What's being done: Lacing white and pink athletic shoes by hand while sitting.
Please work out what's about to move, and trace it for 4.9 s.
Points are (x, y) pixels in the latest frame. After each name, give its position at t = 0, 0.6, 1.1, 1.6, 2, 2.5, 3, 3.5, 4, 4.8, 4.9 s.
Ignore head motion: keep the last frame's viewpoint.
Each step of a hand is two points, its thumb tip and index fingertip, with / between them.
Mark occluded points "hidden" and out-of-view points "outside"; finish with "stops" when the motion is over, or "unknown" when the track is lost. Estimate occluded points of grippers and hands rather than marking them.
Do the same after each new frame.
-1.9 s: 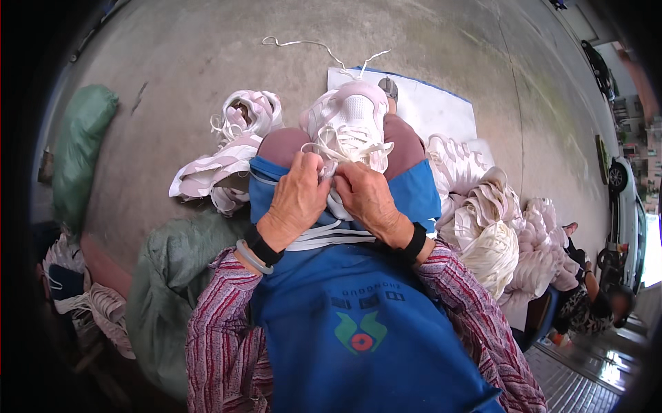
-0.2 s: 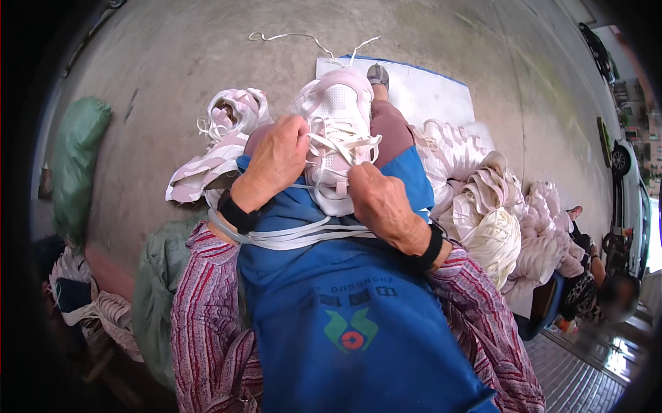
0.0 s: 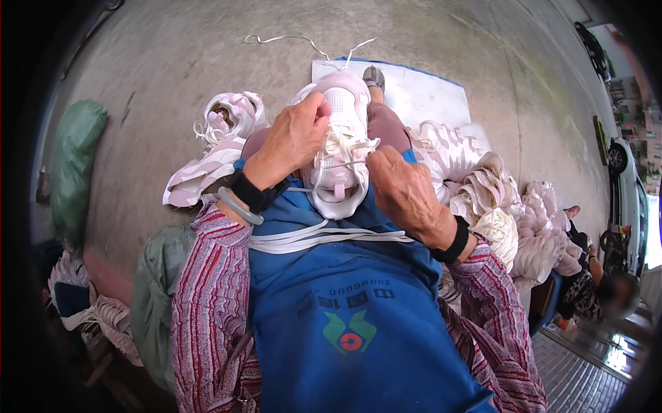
laced white and pink shoe upper: (339, 145) (334, 150) (337, 140) (340, 148) (335, 147) (326, 150) (201, 191) (220, 160) (222, 147) (185, 164) (192, 162)
unlaced white and pink shoe upper: hidden hidden hidden hidden hidden hidden (322, 142) (306, 143) (290, 126) stops
left hand: (325, 120)/(321, 114) (311, 166)/(307, 167) (319, 176)/(312, 175) (313, 177)/(303, 174) (325, 215)/(321, 202) (350, 220)/(334, 214) (150, 211)/(177, 215) (190, 183)/(202, 174) (171, 143)/(185, 147) (169, 169)/(174, 157) (201, 181)/(193, 159)
right hand: (377, 174)/(379, 172) (348, 114)/(350, 113) (335, 169)/(348, 165) (331, 123)/(336, 124) (363, 130)/(369, 129) (382, 127)/(370, 143) (357, 128)/(349, 136) (347, 131)/(354, 141) (266, 130)/(271, 113) (227, 188)/(205, 168) (235, 184)/(216, 161)

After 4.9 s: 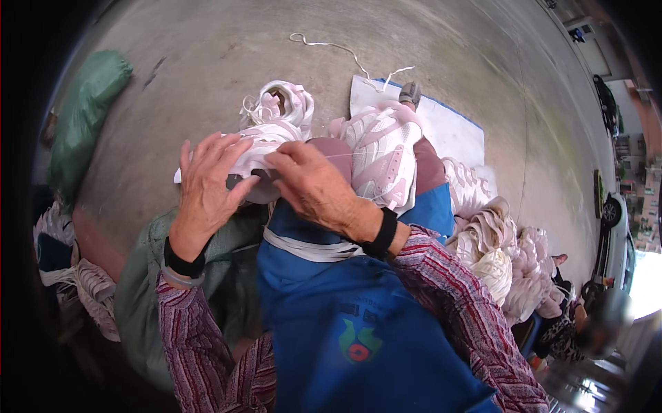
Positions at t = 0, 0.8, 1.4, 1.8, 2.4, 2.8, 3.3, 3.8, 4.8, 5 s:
laced white and pink shoe upper: (253, 155) (278, 156) stops
unlaced white and pink shoe upper: (385, 160) (426, 175) (437, 175) (443, 168) (446, 179) (444, 186) (431, 183) (406, 169) (404, 155) (394, 157)
left hand: (247, 175)/(243, 149) (358, 171)/(358, 155) (368, 158)/(358, 161) (397, 187)/(391, 190) (395, 222)/(391, 222) (388, 226)/(389, 221) (393, 162)/(388, 164) (362, 90)/(358, 91) (354, 117)/(350, 118) (339, 120)/(338, 111)
right hand: (285, 187)/(273, 159) (396, 197)/(407, 177) (398, 197)/(401, 179) (393, 190)/(398, 171) (402, 199)/(417, 176) (405, 183)/(425, 166) (404, 187)/(401, 184) (352, 176)/(362, 163) (413, 134)/(407, 139) (394, 147)/(395, 142)

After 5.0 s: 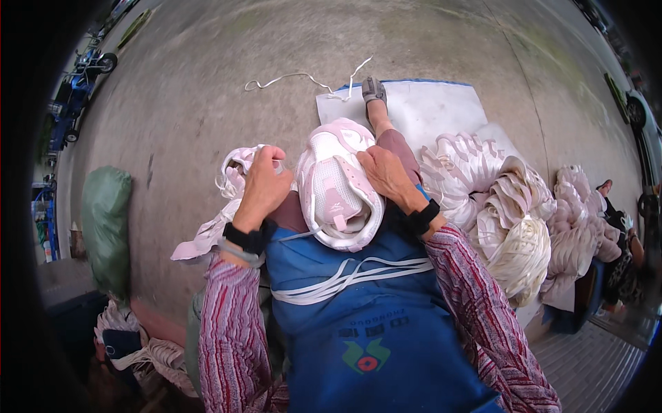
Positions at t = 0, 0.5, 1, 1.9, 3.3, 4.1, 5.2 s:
unlaced white and pink shoe upper: (339, 189) (338, 192) (341, 194) (315, 194) (340, 191) (336, 192) (341, 192)
left hand: (288, 169)/(284, 160) (332, 226)/(314, 181) (327, 229)/(322, 191) (283, 221)/(276, 189) (348, 235)/(316, 186) (337, 240)/(334, 199) (352, 241)/(353, 203)
right hand: (358, 164)/(360, 157) (374, 199)/(368, 173) (370, 219)/(371, 186) (349, 218)/(376, 176) (364, 169)/(367, 157) (368, 215)/(364, 184) (362, 215)/(367, 189)

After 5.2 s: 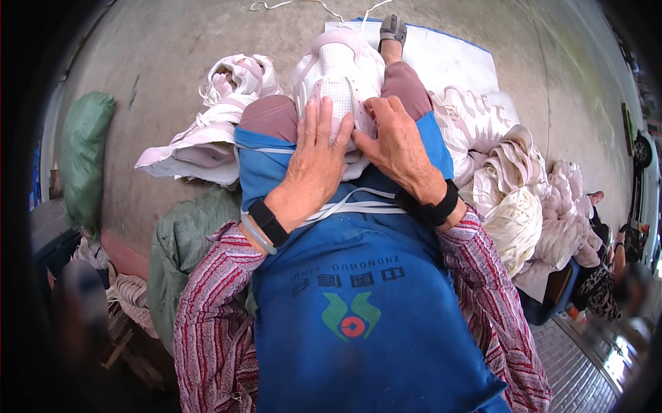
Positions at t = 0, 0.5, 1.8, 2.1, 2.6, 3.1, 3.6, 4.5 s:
flat white shoelace: hidden (330, 200) (83, 276) (285, 183) (301, 185) (298, 179) (298, 180) (305, 176)
left hand: (340, 163)/(351, 116) (286, 181)/(287, 176) (65, 237)/(86, 258) (231, 126)/(239, 151) (246, 168)/(241, 166) (244, 177)/(244, 187) (225, 183)/(223, 180) (268, 178)/(278, 169)
right hand: (359, 132)/(369, 105) (394, 199)/(394, 191) (535, 49)/(524, 36) (357, 212)/(353, 203) (421, 117)/(432, 112) (414, 156)/(404, 145) (426, 128)/(434, 120) (357, 128)/(368, 98)

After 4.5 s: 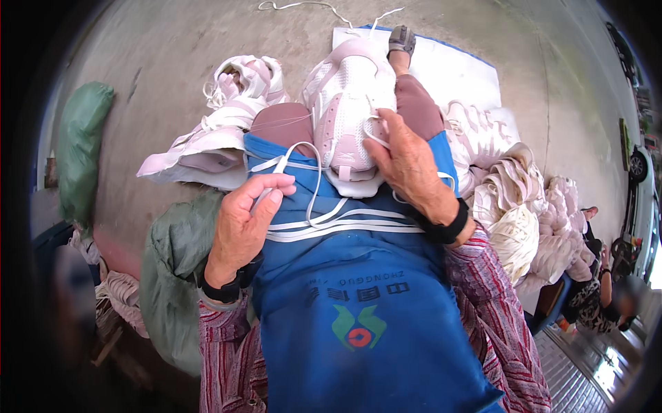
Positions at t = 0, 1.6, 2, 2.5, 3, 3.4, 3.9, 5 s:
flat white shoelace: (314, 191) (324, 207) (311, 204) (311, 201) (314, 202) stops
left hand: (277, 192)/(288, 182) (321, 220)/(339, 224) (205, 162)/(227, 159) (283, 132)/(283, 135) (341, 139)/(322, 143) (334, 123)/(316, 124) (342, 107)/(328, 108) (331, 113)/(317, 105)
right hand: (369, 143)/(381, 113) (339, 216)/(336, 214) (390, 144)/(383, 146) (363, 97)/(363, 96) (370, 102)/(373, 97) (372, 103)/(375, 99) (368, 102)/(372, 108) (355, 99)/(350, 91)

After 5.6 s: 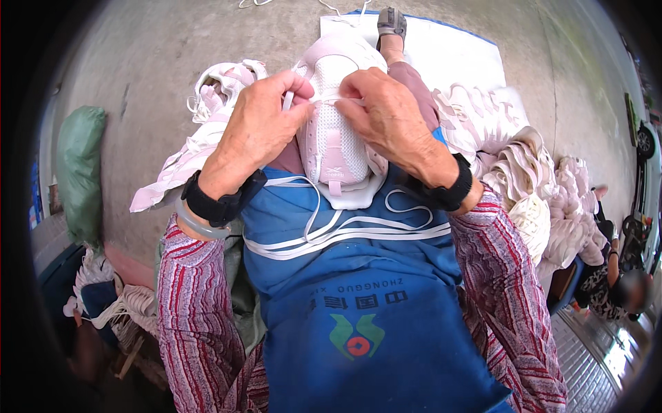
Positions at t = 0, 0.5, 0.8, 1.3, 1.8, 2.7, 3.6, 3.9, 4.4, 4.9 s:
unlaced white and pink shoe upper: (335, 124) (336, 122) (333, 123) (336, 120) (336, 123) (336, 122) (339, 122) (338, 127) (326, 111) (326, 111)
flat white shoelace: (312, 217) (312, 213) (311, 215) (312, 214) (314, 215) (313, 214) (314, 213) (313, 214) (303, 161) (301, 189)
left hand: (309, 106)/(305, 101) (315, 108)/(309, 96) (311, 108)/(308, 101) (314, 113)/(306, 105) (316, 111)/(309, 108) (319, 115)/(312, 103) (295, 118)/(289, 118) (303, 111)/(301, 112) (276, 110)/(289, 113) (286, 168)/(306, 165)
right hand: (346, 104)/(349, 95) (350, 108)/(358, 105) (346, 108)/(354, 103) (351, 105)/(357, 101) (353, 115)/(355, 111) (345, 119)/(344, 114) (400, 94)/(398, 79) (325, 117)/(321, 109) (286, 272)/(263, 267) (300, 168)/(290, 151)

